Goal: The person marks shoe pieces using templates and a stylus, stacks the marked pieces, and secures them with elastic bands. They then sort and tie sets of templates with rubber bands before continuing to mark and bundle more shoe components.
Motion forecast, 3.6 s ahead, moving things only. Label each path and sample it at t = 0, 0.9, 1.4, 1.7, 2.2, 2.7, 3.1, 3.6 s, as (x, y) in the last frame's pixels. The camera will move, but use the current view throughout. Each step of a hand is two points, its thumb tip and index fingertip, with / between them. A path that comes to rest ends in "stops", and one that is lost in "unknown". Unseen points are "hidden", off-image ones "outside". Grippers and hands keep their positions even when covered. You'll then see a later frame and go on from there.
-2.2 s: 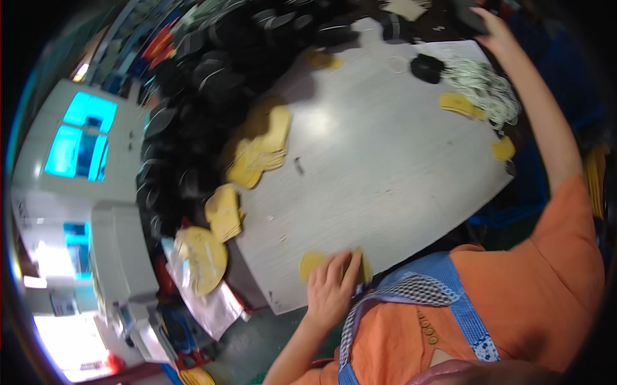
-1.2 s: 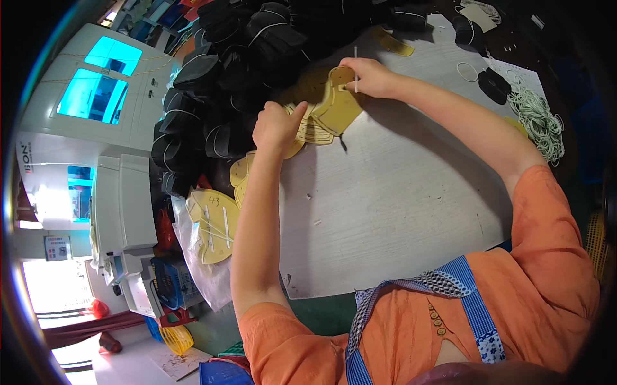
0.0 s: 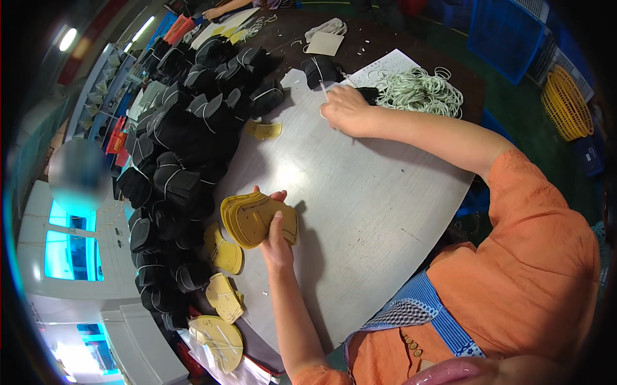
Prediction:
white marking stylus: (322, 83) (336, 184) (371, 260) (361, 205) (345, 226) (298, 236) hidden hidden
yellow template with rectangular cutout: (262, 221) (294, 241) (307, 219) (378, 249) (310, 268) (297, 261) (270, 202) hidden
stack of long yellow templates: (253, 221) (287, 247) (307, 225) (368, 267) (297, 279) (279, 279) (255, 215) (268, 206)
stack of curved yellow templates: (224, 250) (224, 250) (224, 250) (224, 250) (224, 250) (224, 250) (236, 237) (263, 196)
white rubber band: (326, 110) (304, 211) (301, 231) (300, 242) (298, 257) (278, 262) (254, 206) hidden
left hand: (280, 212)/(255, 190) (302, 248)/(298, 205) (311, 236)/(294, 204) (363, 262)/(348, 231) (318, 266)/(328, 256) (275, 260)/(275, 246) (232, 241)/(212, 244) (279, 208)/(262, 201)
right hand: (330, 123)/(326, 112) (309, 204)/(302, 202) (338, 264)/(317, 256) (352, 194)/(363, 201) (339, 246)/(333, 248) (269, 237)/(270, 230) (269, 196)/(265, 182) (272, 201)/(277, 193)

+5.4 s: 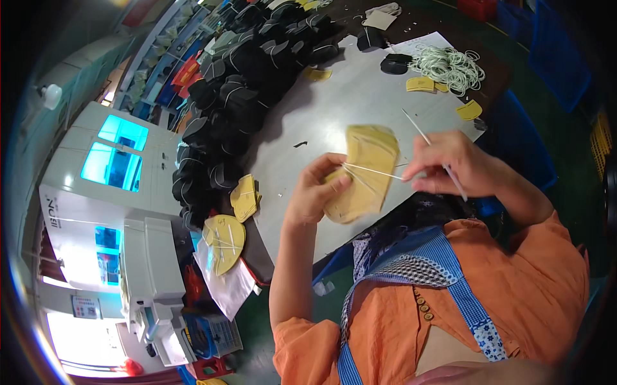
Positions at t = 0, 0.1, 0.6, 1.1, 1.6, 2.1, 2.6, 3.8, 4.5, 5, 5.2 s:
white marking stylus: (436, 154) (425, 162) (445, 52) (445, 17) (402, 26) (345, 47) (345, 49) hidden (389, 84) stops
stack of long yellow templates: (363, 173) (360, 153) (376, 64) (418, 32) (405, 23) (405, 23) (405, 23) hidden hidden hidden hidden
stack of curved yellow templates: (363, 173) (361, 156) (377, 65) (418, 32) (405, 23) (405, 23) (405, 23) hidden hidden hidden hidden
white rubber band: (371, 172) (363, 156) (376, 59) (418, 28) (404, 20) (404, 20) (404, 20) hidden hidden hidden hidden
stack of black shoe pieces: (320, 47) (320, 47) (320, 47) (320, 47) (320, 47) (323, 55) (331, 55) (355, 119) (351, 91) (355, 83) (357, 84)
white rubber band: (325, 48) (325, 48) (325, 48) (325, 48) (325, 48) (329, 59) (341, 65) hidden hidden hidden hidden
left hand: (351, 177)/(349, 161) (349, 159)/(347, 148) (347, 136)/(341, 127) (302, 134)/(298, 125) (328, 112)/(326, 105) (340, 81)/(305, 55) (343, 78)/(323, 50) (369, 152)/(341, 106) (360, 125)/(349, 79) (379, 115)/(363, 82) (378, 118)/(363, 82)
right hand: (413, 183)/(409, 177) (402, 181)/(395, 167) (393, 62)/(392, 67) (428, 30)/(435, 21) (350, 43)/(347, 37) (340, 59)/(341, 53) (338, 60)/(343, 57) (384, 58)/(376, 55) (369, 86)/(370, 85) (372, 80)/(372, 78) (374, 81)/(374, 78)

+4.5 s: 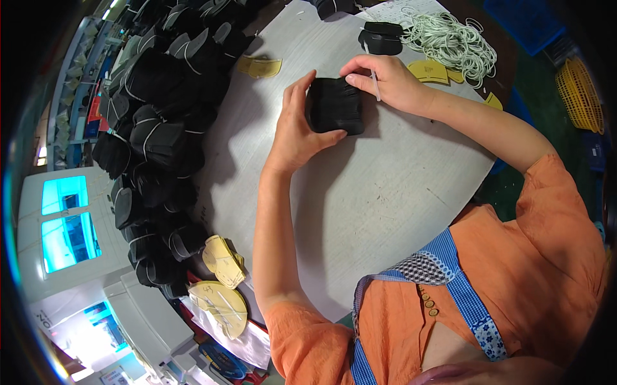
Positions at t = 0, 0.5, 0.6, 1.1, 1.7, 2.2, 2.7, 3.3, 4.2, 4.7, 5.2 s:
white marking stylus: (373, 73) (367, 64) (369, 63) (386, 49) (382, 66) (382, 80) (380, 86) (386, 98) (372, 114) (379, 121) (375, 133)
stack of black shoe pieces: (335, 106) (334, 93) (336, 97) (341, 100) (340, 106) (341, 108) (337, 110) (332, 116) (325, 125) (325, 133) (324, 139)
left hand: (341, 137)/(313, 74) (364, 119)/(336, 76) (363, 123)/(336, 76) (374, 123)/(340, 68) (372, 128)/(348, 72) (368, 135)/(344, 74) (365, 147)/(346, 85) (361, 170)/(340, 105) unknown
right hand: (346, 81)/(343, 75) (345, 67)/(342, 63) (348, 68)/(345, 63) (371, 62)/(361, 53) (374, 80)/(368, 73) (376, 87)/(367, 81) (373, 96)/(363, 89) (375, 112)/(363, 103) (367, 128)/(355, 124) (370, 134)/(357, 130) (367, 149)/(351, 145)

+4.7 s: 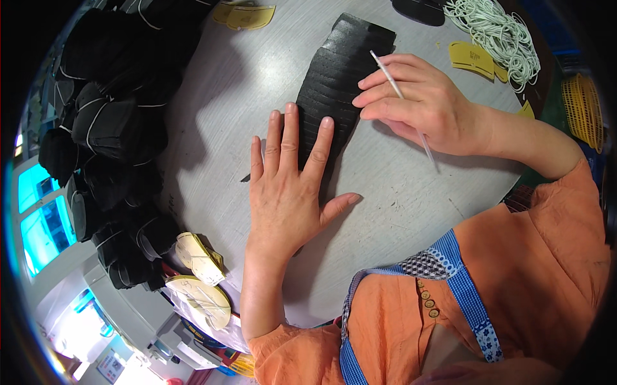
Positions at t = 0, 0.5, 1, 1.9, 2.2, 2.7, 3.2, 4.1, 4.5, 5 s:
white marking stylus: (404, 108) (398, 123) (413, 125) (388, 144) (383, 151) (399, 170) (375, 181) (366, 204) (340, 234) (322, 250)
stack of black shoe pieces: (328, 111) (325, 118) (318, 144) (320, 129) (319, 134) (304, 177) (311, 160) (297, 199) (298, 194) (290, 204)
left hand: (361, 198)/(327, 120) (355, 206)/(330, 128) (261, 194)/(186, 152) (354, 214)/(324, 147) (354, 218)/(324, 151) (265, 249)/(211, 221) (333, 232)/(286, 181) (304, 278)/(236, 259) (308, 270)/(249, 252) (294, 282)/(242, 275)
right hand: (388, 120)/(375, 116) (381, 140)/(365, 136) (388, 142)/(375, 140) (371, 158)/(354, 158) (370, 161)/(355, 161) (374, 179)/(362, 185) (359, 191)/(343, 199) (352, 211)/(336, 225) (334, 242)/(317, 254) (323, 259)/(303, 266)

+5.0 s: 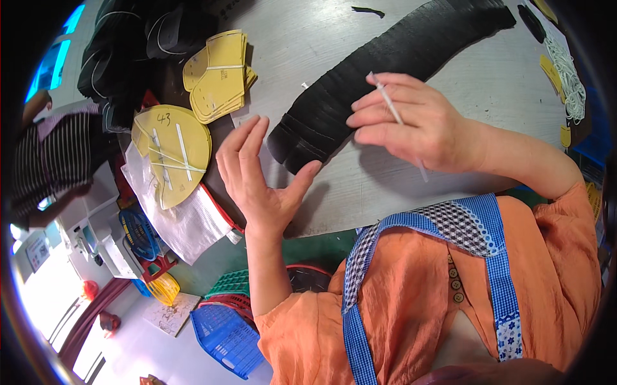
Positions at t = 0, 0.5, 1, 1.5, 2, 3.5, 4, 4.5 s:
white marking stylus: (398, 123) (367, 145) (375, 143) (421, 40) hidden (297, 114) (331, 89) (352, 72)
small yellow slotted template: hidden hidden hidden outside outside (282, 171) (284, 166) (292, 154)
left hand: (322, 163)/(271, 112) (327, 164)/(269, 122) (328, 168)/(272, 120) (339, 185)/(320, 123) (277, 142)/(256, 109) (311, 176)/(285, 149) (318, 172)/(290, 145) (324, 165)/(297, 135)
right hand: (385, 140)/(366, 131) (357, 159)/(345, 151) (362, 159)/(347, 152) (395, 30)/(383, 18) outside (282, 139)/(288, 125) (300, 117)/(308, 115) (320, 99)/(324, 101)

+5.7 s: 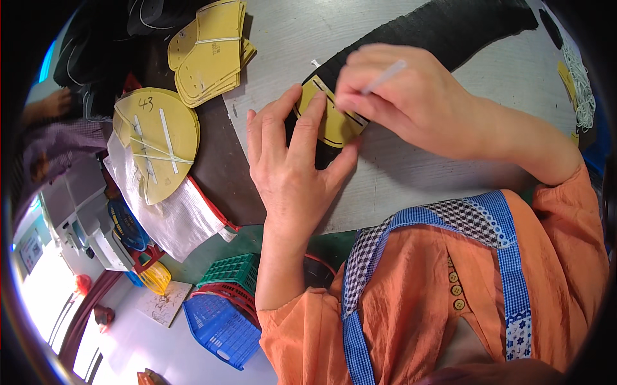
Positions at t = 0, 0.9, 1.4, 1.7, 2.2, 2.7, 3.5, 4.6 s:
white marking stylus: (376, 83) (387, 53) (400, 64) (446, 33) (452, 29) (453, 23) (465, 63) (483, 22)
small yellow slotted template: (331, 113) (343, 101) (351, 96) (352, 94) (362, 89) (367, 86) (373, 83) (394, 72)
left hand: (343, 141)/(321, 98) (353, 131)/(337, 83) (362, 126)/(343, 79) (360, 127)/(343, 78) (368, 124)/(354, 73) (371, 119)/(360, 68) (378, 114)/(367, 64) (399, 108)/(387, 52)
right hand: (348, 100)/(352, 88) (350, 72)/(353, 63) (374, 71)/(373, 68) (407, 45)/(402, 55) (411, 43)/(412, 54) (416, 32)/(412, 44) (432, 68)/(430, 72) (450, 29)/(445, 38)

